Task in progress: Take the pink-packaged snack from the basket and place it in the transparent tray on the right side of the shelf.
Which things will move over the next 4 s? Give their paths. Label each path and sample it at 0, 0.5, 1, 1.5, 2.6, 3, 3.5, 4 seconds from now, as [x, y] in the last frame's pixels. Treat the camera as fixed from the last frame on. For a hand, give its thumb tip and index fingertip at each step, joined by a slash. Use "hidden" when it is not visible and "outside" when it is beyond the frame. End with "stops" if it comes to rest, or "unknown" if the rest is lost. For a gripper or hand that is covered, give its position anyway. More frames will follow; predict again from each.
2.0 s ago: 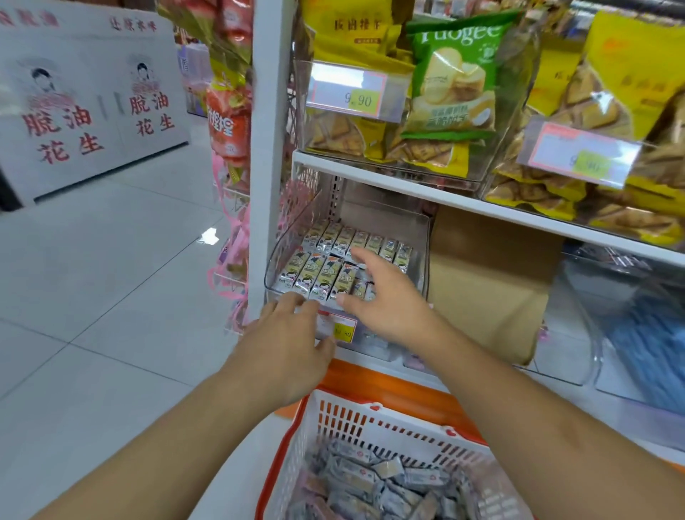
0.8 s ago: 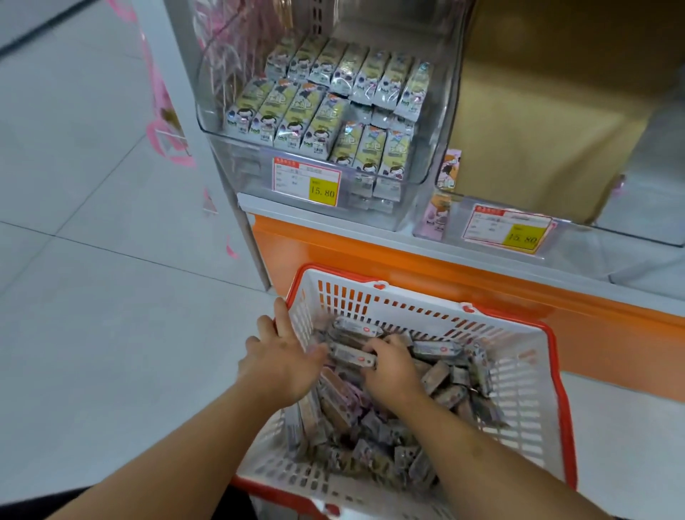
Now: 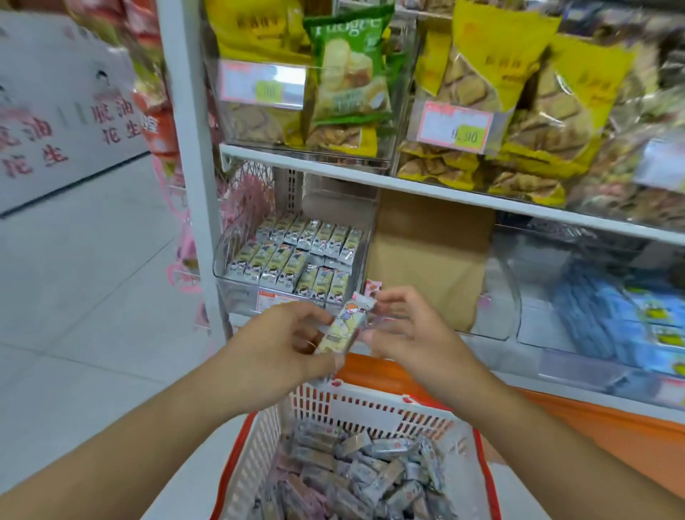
silver and yellow snack packet: [345, 327] [335, 307] [322, 258] [311, 273] stops
silver and yellow snack packet: hidden hidden hidden hidden [379, 483] [375, 486] [339, 419] [358, 331]
left hand: [347, 362]/[338, 324] [342, 357]/[349, 265] [332, 289]/[327, 229] [312, 292]/[315, 247] [293, 409]/[284, 375] [295, 438]/[252, 396] [321, 396]/[316, 388] [337, 346]/[335, 318]
right hand: [358, 337]/[371, 303] [339, 299]/[343, 299] [359, 252]/[361, 230] [353, 284]/[358, 247] [354, 426]/[348, 406] [369, 510]/[364, 484] [355, 387]/[342, 391] [384, 326]/[373, 316]

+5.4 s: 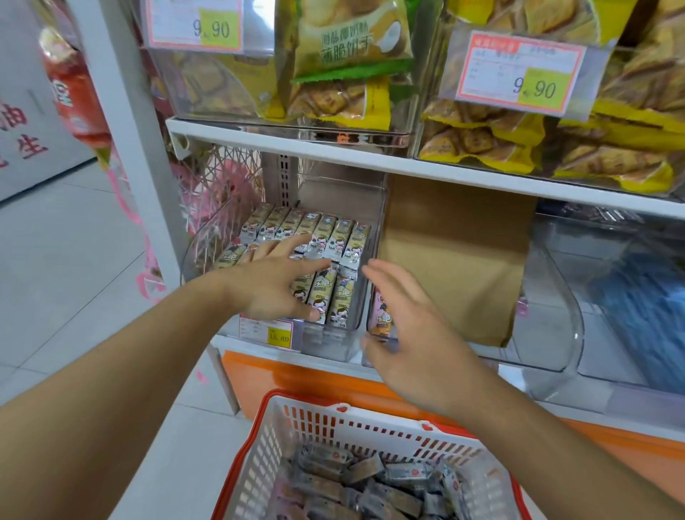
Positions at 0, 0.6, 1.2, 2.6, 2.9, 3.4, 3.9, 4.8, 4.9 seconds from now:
silver and yellow snack packet: hidden hidden hidden [365, 408] [364, 352] [349, 349] [330, 315] [343, 294] [339, 297]
left hand: [321, 314]/[332, 257] [317, 299]/[324, 260] [263, 470]/[229, 430] [343, 427]/[357, 424] [346, 377]/[355, 353] [356, 352]/[353, 290] [335, 346]/[339, 265] [340, 309]/[349, 260] [343, 294]/[345, 264]
right hand: [369, 331]/[362, 263] [369, 345]/[366, 271] outside/[309, 488] [400, 422]/[389, 377] [397, 352]/[398, 311] [344, 375]/[349, 371] [360, 328]/[371, 276] [371, 349]/[364, 268] [374, 350]/[364, 270]

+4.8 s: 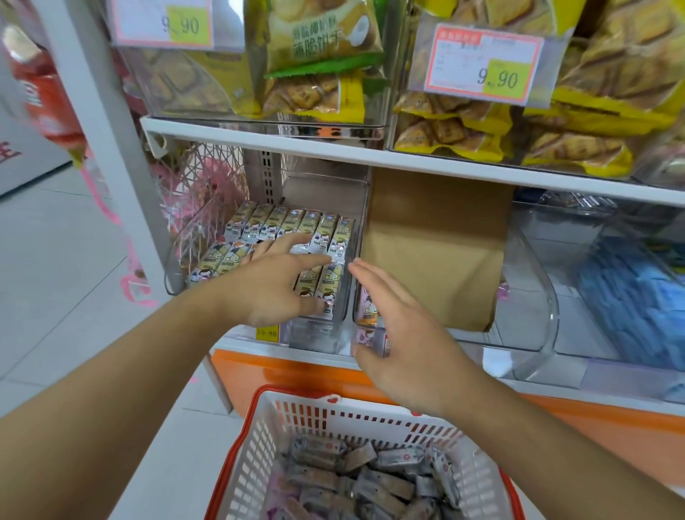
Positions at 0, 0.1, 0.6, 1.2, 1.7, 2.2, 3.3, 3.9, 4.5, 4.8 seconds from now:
silver and yellow snack packet: hidden hidden hidden hidden [314, 478] [324, 430] [245, 219] [238, 205] [235, 212] [235, 212]
left hand: [326, 302]/[334, 254] [328, 287]/[329, 257] [274, 414]/[268, 403] [263, 453]/[234, 430] [261, 457]/[227, 422] [308, 398]/[329, 410] [191, 334]/[193, 272] [204, 332]/[200, 272] [259, 461]/[242, 420] [274, 473]/[224, 435]
right hand: [357, 338]/[348, 260] [360, 339]/[347, 262] [337, 488]/[333, 433] [305, 481]/[316, 435] [314, 494]/[305, 469] [363, 465]/[315, 435] [214, 225]/[245, 191] [211, 217]/[230, 183] [310, 473]/[304, 450] outside/[329, 484]

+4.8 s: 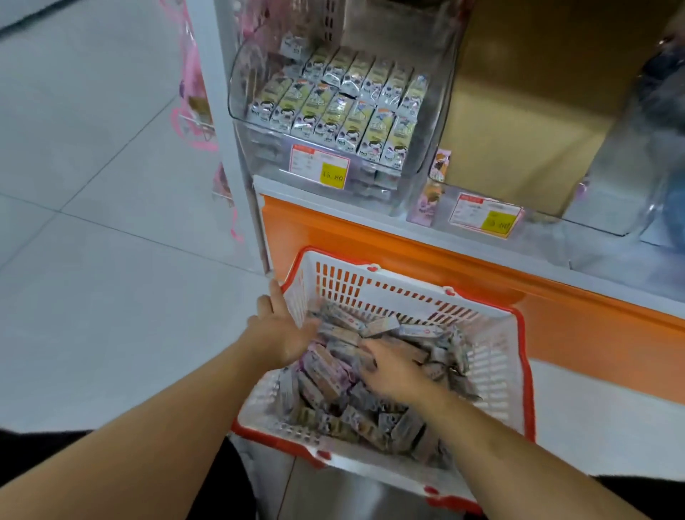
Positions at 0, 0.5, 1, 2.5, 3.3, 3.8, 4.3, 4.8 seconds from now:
silver and yellow snack packet: [351, 353] [349, 350] [413, 246] [325, 49] [318, 42] stops
silver and yellow snack packet: hidden hidden hidden hidden hidden [356, 357] [344, 350] [373, 318]
left hand: [317, 314]/[272, 278] [317, 311]/[271, 279] [375, 233]/[367, 295] [285, 158]/[273, 87] [314, 148]/[309, 137] [305, 306]/[274, 267] [318, 310]/[274, 276] [345, 300]/[329, 262]
right hand: [356, 362]/[358, 337] [364, 359]/[359, 334] [428, 270]/[426, 229] [312, 39]/[340, 7] [340, 82]/[347, 38] [373, 336]/[370, 307] [357, 359]/[357, 343] [385, 301]/[386, 308]

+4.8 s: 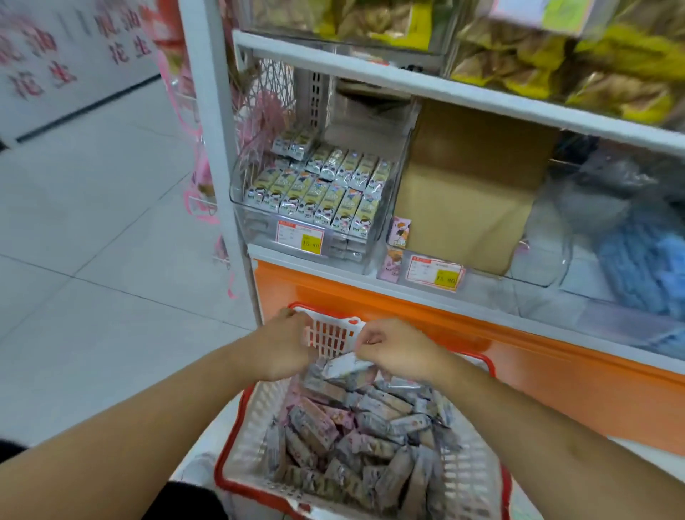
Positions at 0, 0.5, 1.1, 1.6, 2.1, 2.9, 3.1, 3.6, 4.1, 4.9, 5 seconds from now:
silver and yellow snack packet: [347, 366] [373, 294] [339, 222] [315, 147] stops
silver and yellow snack packet: hidden hidden hidden hidden hidden [322, 388] [322, 388] [319, 401] [359, 346] [353, 276] [346, 258]
left hand: [322, 350]/[311, 317] [379, 302]/[370, 310] [308, 211]/[315, 222] [275, 232]/[269, 189] [284, 227]/[276, 188] [300, 369]/[269, 325] [305, 360]/[268, 324] [309, 355]/[268, 326] [335, 323]/[328, 339] [357, 280]/[345, 274] [346, 254]/[344, 259]
right hand: [357, 350]/[359, 356] [400, 271]/[403, 248] [325, 247]/[344, 186] [301, 156]/[322, 123] [306, 160]/[325, 118] [346, 402]/[348, 376] [327, 408]/[332, 387] [328, 411]/[328, 398] [370, 347]/[360, 331] [339, 308]/[354, 234] [332, 287]/[348, 217]

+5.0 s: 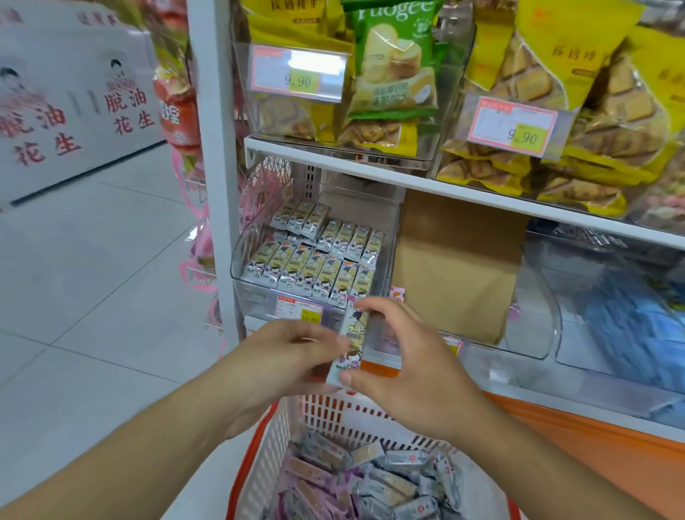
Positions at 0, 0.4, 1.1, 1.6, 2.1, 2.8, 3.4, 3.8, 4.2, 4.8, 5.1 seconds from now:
silver and yellow snack packet: [350, 342] [324, 227] stops
silver and yellow snack packet: [366, 454] [366, 454] [366, 454] [364, 454] [361, 454] [359, 456] [369, 404] [365, 363] [348, 234] [344, 229] [340, 229]
left hand: [351, 340]/[347, 341] [291, 314]/[281, 265] [309, 320]/[303, 266] [315, 448]/[302, 406] [310, 464]/[272, 404] [311, 471]/[301, 399] [382, 406]/[363, 414] [374, 360]/[355, 382] [296, 310]/[289, 264] [304, 322]/[286, 268] [326, 326]/[316, 270]
right hand: [338, 374]/[351, 302] [313, 234]/[336, 203] [321, 239]/[330, 201] [369, 450]/[366, 412] [362, 468]/[366, 432] [376, 439]/[377, 450] [396, 398]/[397, 354] [353, 402]/[364, 328] [332, 246]/[356, 213] [333, 235]/[345, 205] [339, 241]/[343, 207]

